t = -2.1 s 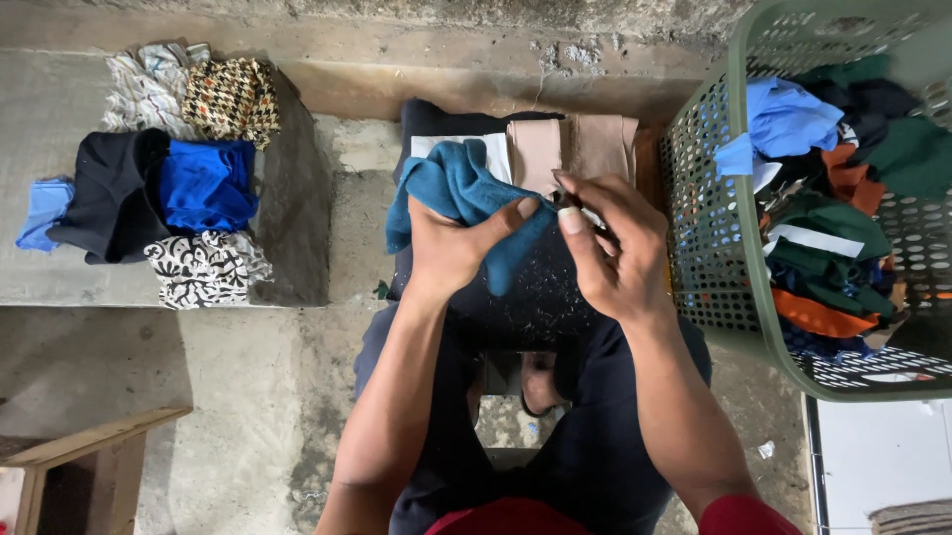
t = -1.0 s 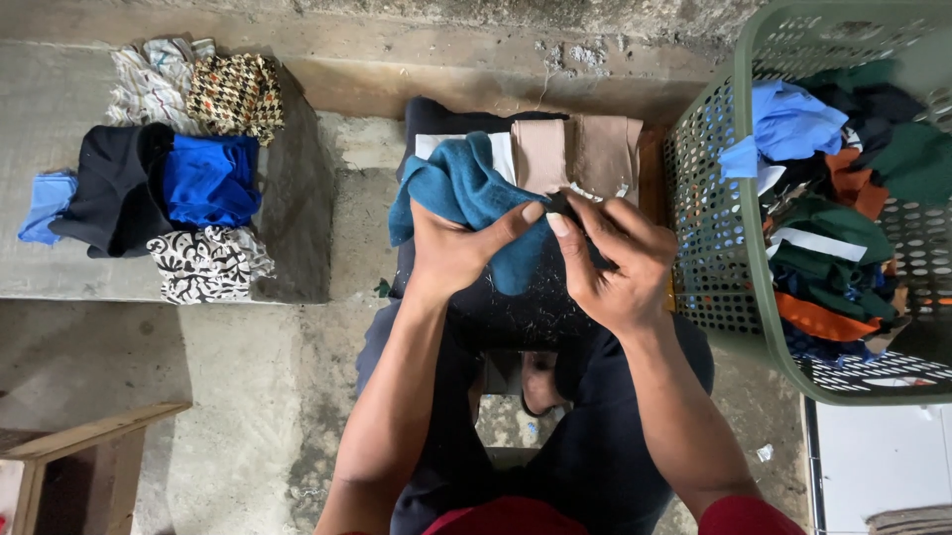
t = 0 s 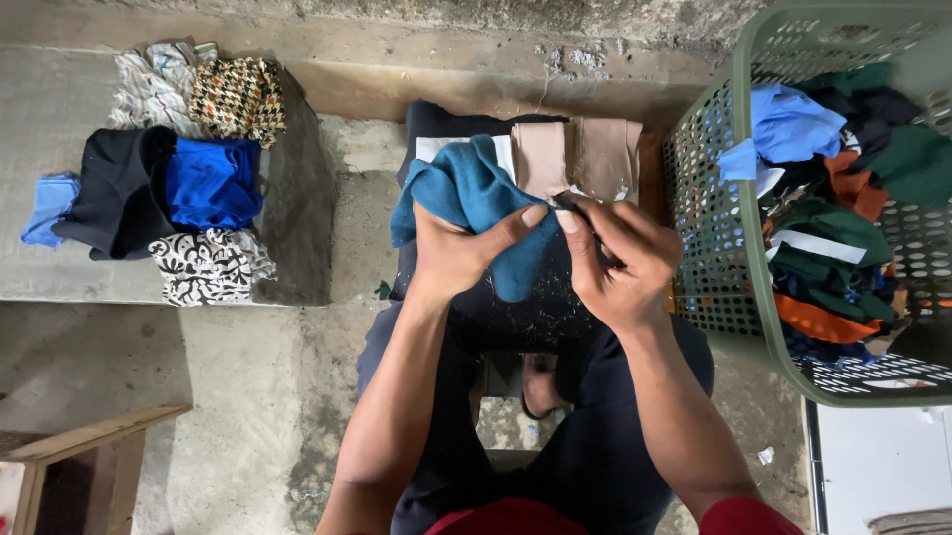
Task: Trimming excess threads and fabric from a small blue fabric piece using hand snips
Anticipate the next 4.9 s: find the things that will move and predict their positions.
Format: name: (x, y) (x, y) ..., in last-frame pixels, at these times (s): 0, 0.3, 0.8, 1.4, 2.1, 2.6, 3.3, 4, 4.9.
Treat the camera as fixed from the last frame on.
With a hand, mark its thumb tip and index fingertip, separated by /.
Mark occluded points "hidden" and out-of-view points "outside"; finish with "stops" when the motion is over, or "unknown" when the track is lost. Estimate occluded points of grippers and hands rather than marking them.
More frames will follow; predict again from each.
black metal thread snips: (585, 218) (588, 227) (585, 220) (565, 213) stops
right hand: (568, 213)/(563, 197) (543, 222)/(558, 206) (562, 217)/(560, 186) (556, 217)/(560, 188) (560, 218)/(562, 192) stops

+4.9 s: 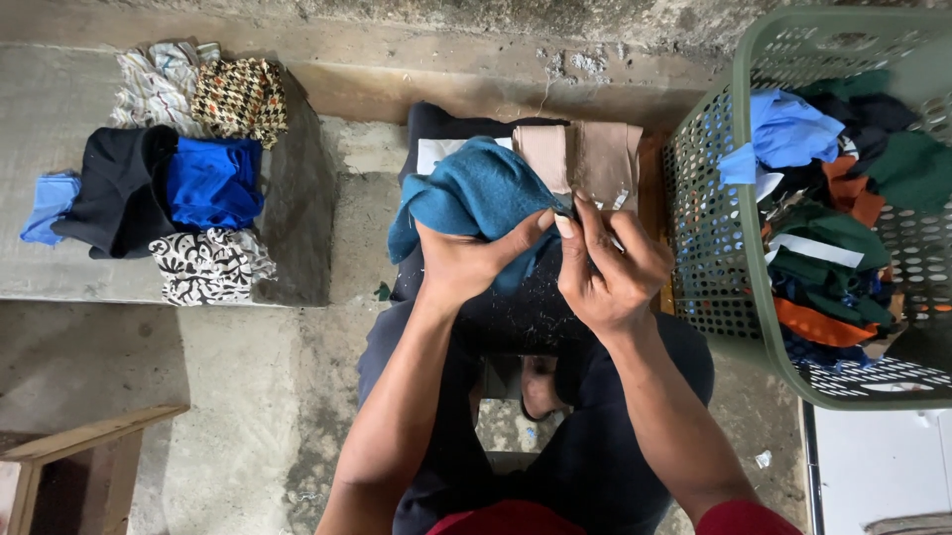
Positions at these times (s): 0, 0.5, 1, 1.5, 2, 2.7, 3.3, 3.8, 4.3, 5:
teal blue fabric piece: (476, 195) (475, 194) (473, 196) (471, 195) (475, 197) (477, 199) (475, 199) (478, 201) (478, 200) (499, 196)
black metal thread snips: (574, 217) (573, 216) (571, 213) (569, 215) (571, 216) (573, 217) (569, 217) (573, 217) (576, 216) (608, 228)
left hand: (553, 207)/(525, 218) (553, 206)/(527, 215) (552, 201)/(530, 206) (549, 203)/(525, 212) (561, 209)/(529, 217) (564, 214)/(536, 211) (562, 211)/(533, 212) (563, 211)/(533, 213) (561, 211)/(534, 214) (574, 218)/(542, 189)
right hand: (568, 217)/(572, 195) (568, 218)/(573, 195) (568, 217)/(570, 198) (565, 217)/(567, 204) (565, 219)/(567, 193) (568, 221)/(571, 204) (562, 222)/(571, 196) (569, 220)/(572, 197) (570, 220)/(574, 203) (573, 196)/(573, 229)

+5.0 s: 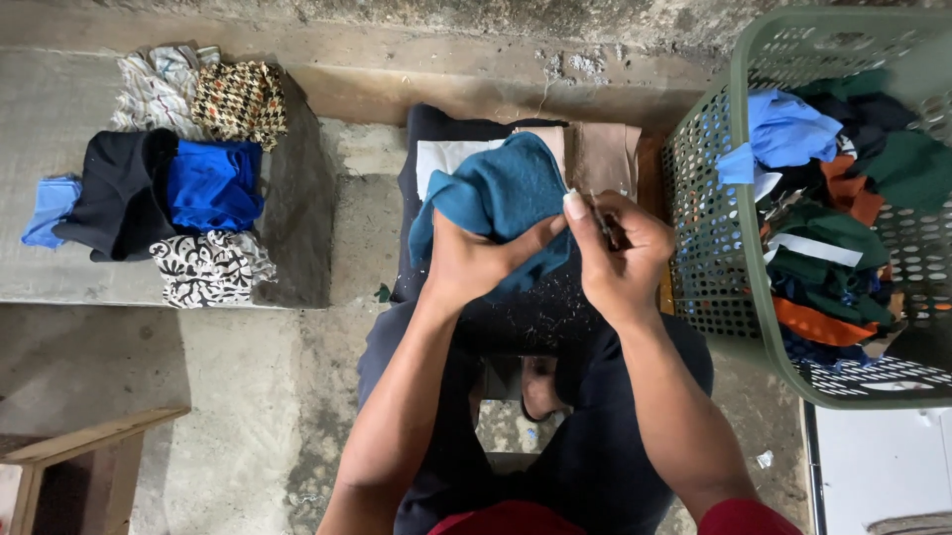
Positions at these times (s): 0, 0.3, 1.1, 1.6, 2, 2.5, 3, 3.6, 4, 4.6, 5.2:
teal blue fabric piece: (498, 196) (500, 186) (471, 181) (475, 183) (476, 184) (478, 186) (478, 187) (484, 189) (483, 189) (484, 190) (492, 192)
black metal thread snips: (607, 227) (604, 210) (559, 208) (562, 209) (563, 210) (565, 210) (565, 208) (569, 209) (568, 210) (577, 219) (567, 249)
left hand: (573, 218)/(541, 189) (573, 205)/(544, 198) (544, 197)/(517, 194) (544, 203)/(517, 202) (545, 204)/(517, 206) (546, 204)/(519, 206) (549, 204)/(526, 205) (549, 210)/(536, 196) (548, 211)/(534, 198) (543, 205)/(530, 198) (546, 195)/(543, 226)
right hand: (571, 196)/(572, 229) (572, 200)/(580, 242) (557, 219)/(563, 182) (560, 213)/(563, 186) (561, 213)/(562, 189) (565, 213)/(560, 190) (562, 211)/(566, 185) (563, 210)/(571, 184) (562, 209)/(567, 186) (573, 219)/(580, 189) (574, 229)/(541, 230)

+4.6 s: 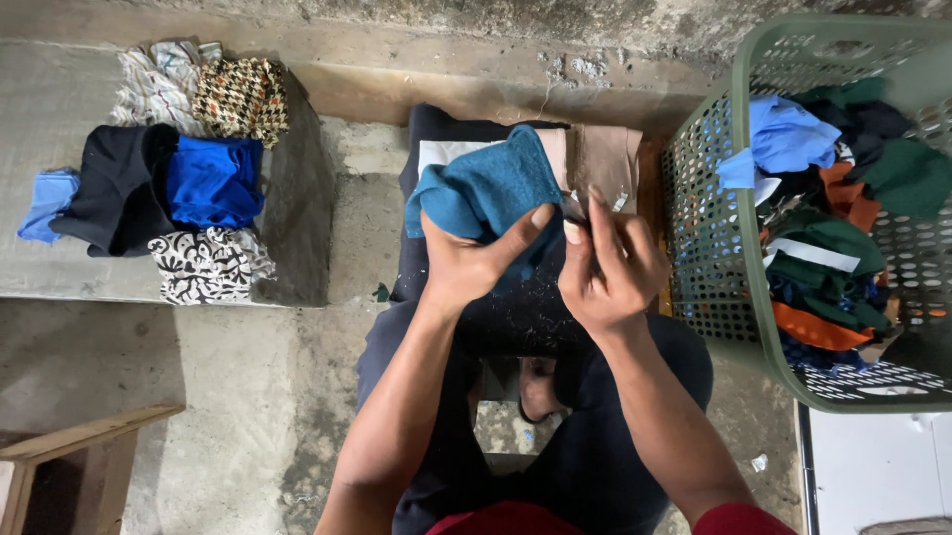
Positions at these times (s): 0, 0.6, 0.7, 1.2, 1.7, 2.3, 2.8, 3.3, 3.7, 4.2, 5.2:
teal blue fabric piece: (489, 190) (498, 192) (500, 193) (508, 201) (510, 204) (513, 205) (515, 205) (519, 204) (519, 206) (510, 170) (480, 169)
black metal thread snips: (582, 220) (570, 250) (574, 251) (585, 251) (588, 250) (588, 247) (594, 248) (595, 248) (639, 234) (615, 249) (626, 223)
left hand: (548, 206)/(535, 199) (552, 196)/(548, 227) (555, 198)/(553, 229) (568, 213)/(565, 233) (574, 223)/(569, 238) (575, 224)/(570, 233) (577, 225)/(570, 231) (576, 225)/(570, 224) (575, 222)/(569, 217) (553, 206)/(545, 194) (545, 216)/(526, 194)
right hand: (578, 220)/(586, 191) (578, 231)/(545, 231) (583, 231)/(551, 230) (589, 230)/(564, 232) (593, 226)/(566, 235) (591, 229)/(566, 238) (601, 224)/(567, 229) (602, 228)/(567, 234) (588, 220)/(604, 202) (568, 236)/(578, 245) (599, 232)/(585, 231)

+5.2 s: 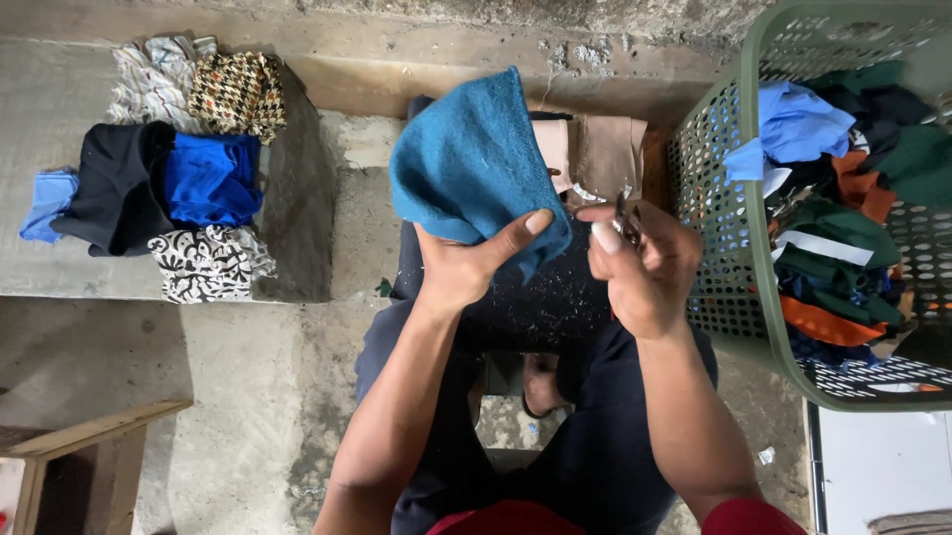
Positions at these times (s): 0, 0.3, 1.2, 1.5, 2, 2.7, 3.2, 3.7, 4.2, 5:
teal blue fabric piece: (473, 168) (463, 164) (463, 169) (468, 172) (468, 174) (477, 175) (481, 177) (484, 178) (493, 183) (494, 183)
black metal thread snips: (626, 223) (625, 237) (580, 250) (582, 251) (580, 251) (585, 251) stops
left hand: (542, 216)/(522, 194) (533, 207)/(514, 186) (539, 215)/(519, 201) (544, 219)/(524, 207) (546, 220)/(528, 209) (558, 223)/(538, 215) (568, 229)/(543, 211) (562, 228)/(536, 208) (585, 229)/(552, 214) (587, 229)/(556, 223)
right hand: (598, 232)/(584, 231) (604, 232)/(577, 211) (587, 226)/(555, 240) (587, 226)/(557, 244) (582, 225)/(561, 250) (590, 224)/(566, 247) (588, 223)/(572, 252) (589, 225)/(573, 258) (594, 220)/(568, 246) (594, 221)/(568, 246)

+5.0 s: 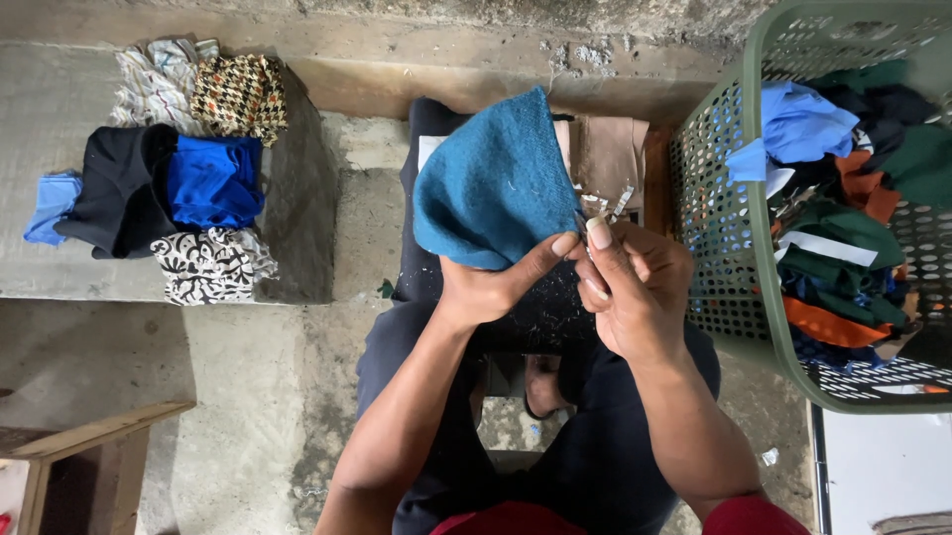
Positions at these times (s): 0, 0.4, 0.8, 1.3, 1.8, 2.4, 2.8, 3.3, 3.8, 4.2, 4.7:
teal blue fabric piece: (495, 186) (487, 178) (475, 179) (474, 181) (480, 178) (469, 173) (478, 177) (483, 179) (485, 179) (489, 179) (498, 183)
black metal thread snips: (591, 251) (633, 241) (621, 251) (621, 257) (623, 254) (581, 255) (589, 251) (593, 251) stops
left hand: (588, 231)/(557, 225) (557, 228)/(541, 218) (535, 215)/(518, 203) (526, 219)/(506, 205) (539, 220)/(513, 205) (546, 218)/(518, 206) (550, 224)/(519, 211) (553, 229)/(525, 212) (557, 234)/(530, 214) (559, 236)/(533, 213) (561, 242)/(538, 216)
right hand: (596, 223)/(569, 249) (583, 238)/(594, 223) (564, 246)/(575, 251) (572, 255)/(577, 264) (577, 254)/(581, 261) (592, 228)/(556, 255) (601, 223)/(562, 251) (602, 217)/(566, 245) (602, 216)/(567, 247) (598, 216)/(569, 248) (608, 215)/(572, 245)

